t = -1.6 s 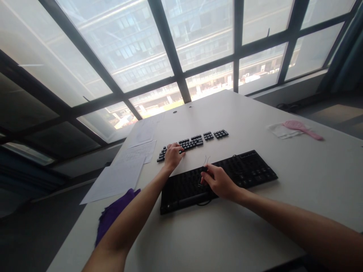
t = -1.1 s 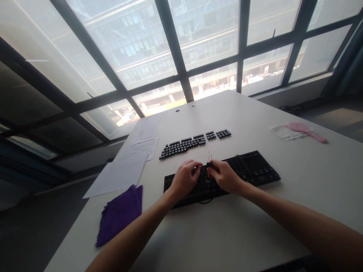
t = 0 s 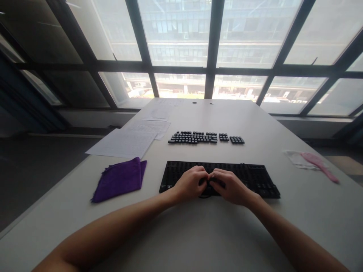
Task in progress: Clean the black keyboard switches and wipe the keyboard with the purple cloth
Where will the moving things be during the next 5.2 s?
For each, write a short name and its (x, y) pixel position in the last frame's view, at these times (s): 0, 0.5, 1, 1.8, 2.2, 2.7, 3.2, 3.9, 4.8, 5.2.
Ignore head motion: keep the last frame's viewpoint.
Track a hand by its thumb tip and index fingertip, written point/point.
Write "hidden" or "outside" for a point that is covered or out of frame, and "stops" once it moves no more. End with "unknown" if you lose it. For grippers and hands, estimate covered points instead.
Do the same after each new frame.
wire keycap puller: (214, 180) (218, 173) (227, 166) (221, 168) (222, 167) (224, 165) (223, 165) (226, 163) (215, 169) (213, 178)
black keycap: hidden hidden hidden hidden hidden (214, 176) (199, 147) (197, 142) hidden hidden
left hand: (207, 181)/(209, 184) (213, 188)/(213, 182) (212, 181)/(215, 177) (209, 180)/(212, 171) (208, 178)/(215, 176) (212, 181)/(217, 179) (200, 148)/(201, 148) (200, 143)/(201, 140) (205, 177)/(209, 177) (204, 178)/(209, 180)
right hand: (211, 183)/(209, 184) (212, 175)/(212, 179) (218, 167)/(216, 172) (214, 169)/(213, 173) (215, 168)/(214, 172) (217, 165)/(216, 173) (217, 165)/(215, 172) (220, 163)/(218, 168) (210, 173)/(210, 177) (207, 181)/(209, 185)

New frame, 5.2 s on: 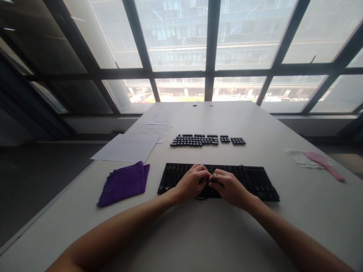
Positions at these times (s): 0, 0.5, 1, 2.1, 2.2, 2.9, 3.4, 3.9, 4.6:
wire keycap puller: (215, 179) (212, 182) (218, 173) (223, 169) (223, 169) (224, 167) (225, 167) (224, 166) (221, 170)
black keycap: hidden hidden hidden hidden hidden (210, 175) (203, 152) (202, 144) hidden
left hand: (207, 180)/(211, 181) (208, 186)/(210, 187) (206, 181)/(212, 184) (213, 182)/(213, 176) (213, 181)/(215, 179) (210, 176)/(212, 174) (206, 152)/(205, 152) (205, 145)/(205, 145) (216, 176)/(217, 180)
right hand: (210, 182)/(211, 187) (209, 184)/(211, 188) (212, 177)/(215, 183) (217, 171)/(216, 175) (218, 170)/(217, 176) (218, 168)/(218, 176) (219, 167)/(218, 176) (219, 167)/(218, 176) (217, 174)/(219, 180)

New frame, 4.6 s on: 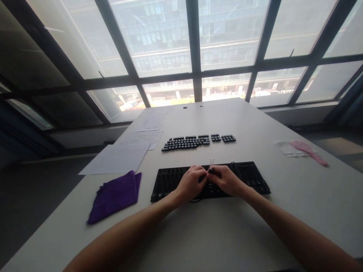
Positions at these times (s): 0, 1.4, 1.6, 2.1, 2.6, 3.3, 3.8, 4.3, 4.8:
wire keycap puller: (212, 171) (220, 172) (219, 170) (220, 168) (221, 167) (220, 168) (221, 169) (227, 162) (224, 167)
black keycap: hidden hidden hidden hidden (213, 185) (198, 154) (198, 146) (198, 146) hidden
left hand: (208, 177)/(209, 181) (214, 186)/(213, 180) (213, 184)/(211, 174) (213, 184)/(215, 180) (214, 188)/(216, 185) (200, 155)/(202, 155) (199, 147)/(200, 148) (201, 148)/(202, 147) (215, 180)/(221, 180)
right hand: (208, 175)/(211, 181) (213, 173)/(214, 178) (213, 172)/(213, 175) (214, 170)/(215, 176) (215, 170)/(215, 176) (214, 169)/(214, 176) (214, 169)/(214, 177) (220, 164)/(220, 169) (220, 174)/(222, 176)

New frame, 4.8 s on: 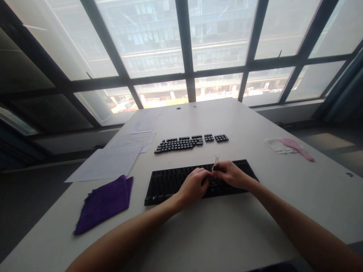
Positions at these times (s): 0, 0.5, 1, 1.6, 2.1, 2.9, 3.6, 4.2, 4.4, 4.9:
wire keycap puller: (216, 167) (217, 172) (224, 174) (221, 178) (223, 172) (223, 167) (223, 166) (224, 170) (228, 172) (227, 176)
left hand: (208, 180)/(213, 180) (209, 183)/(214, 182) (214, 187)/(216, 185) (213, 184)/(216, 184) (216, 189)/(216, 183) (214, 187)/(216, 184) stops
right hand: (213, 174)/(214, 177) (214, 180)/(214, 181) (218, 180)/(217, 183) (217, 184)/(215, 185) (217, 178)/(216, 180) (218, 170)/(222, 176) (219, 169)/(225, 176) (219, 172)/(223, 181) (221, 176)/(223, 180) (220, 178)/(222, 180)

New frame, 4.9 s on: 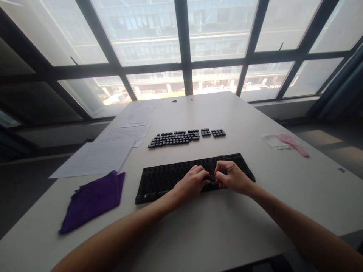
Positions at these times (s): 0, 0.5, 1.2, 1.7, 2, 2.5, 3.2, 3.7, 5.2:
wire keycap puller: (223, 172) (225, 168) (226, 165) (226, 164) (225, 164) (224, 163) (224, 163) (228, 163) (225, 167)
wide black keycap: hidden hidden (210, 178) (204, 170) (205, 166) (199, 151) (195, 141) stops
left hand: (209, 182)/(211, 180) (209, 181)/(211, 177) (209, 180)/(211, 177) (204, 173)/(208, 172) (202, 169)/(204, 167) (199, 152)/(199, 148) (195, 142)/(195, 142) (198, 158)/(197, 158) (205, 179)/(204, 180)
right hand: (216, 174)/(217, 176) (217, 161)/(218, 170) (224, 156)/(225, 162) (224, 156)/(224, 161) (222, 155)/(223, 162) (221, 155)/(221, 162) (221, 154)/(220, 162) (229, 149)/(223, 164) (212, 173)/(214, 177)

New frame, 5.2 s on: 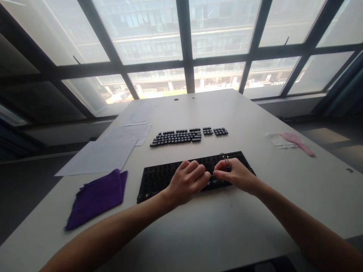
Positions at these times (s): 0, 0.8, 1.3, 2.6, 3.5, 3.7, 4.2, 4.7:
wire keycap puller: (227, 166) (219, 172) (217, 174) (214, 175) (212, 175) (223, 161) (240, 149) (227, 161)
left hand: (207, 178)/(206, 180) (206, 177)/(205, 179) (205, 179)/(205, 179) (206, 179)/(205, 178) (206, 179)/(206, 176) (203, 170)/(207, 171) (213, 173)/(215, 175) (217, 170)/(221, 171)
right hand: (214, 173)/(216, 176) (214, 175)/(214, 177) (215, 176)/(215, 178) (215, 176)/(215, 177) (217, 176)/(216, 177) (219, 165)/(220, 166) (238, 140)/(229, 146) (224, 160)/(225, 166)

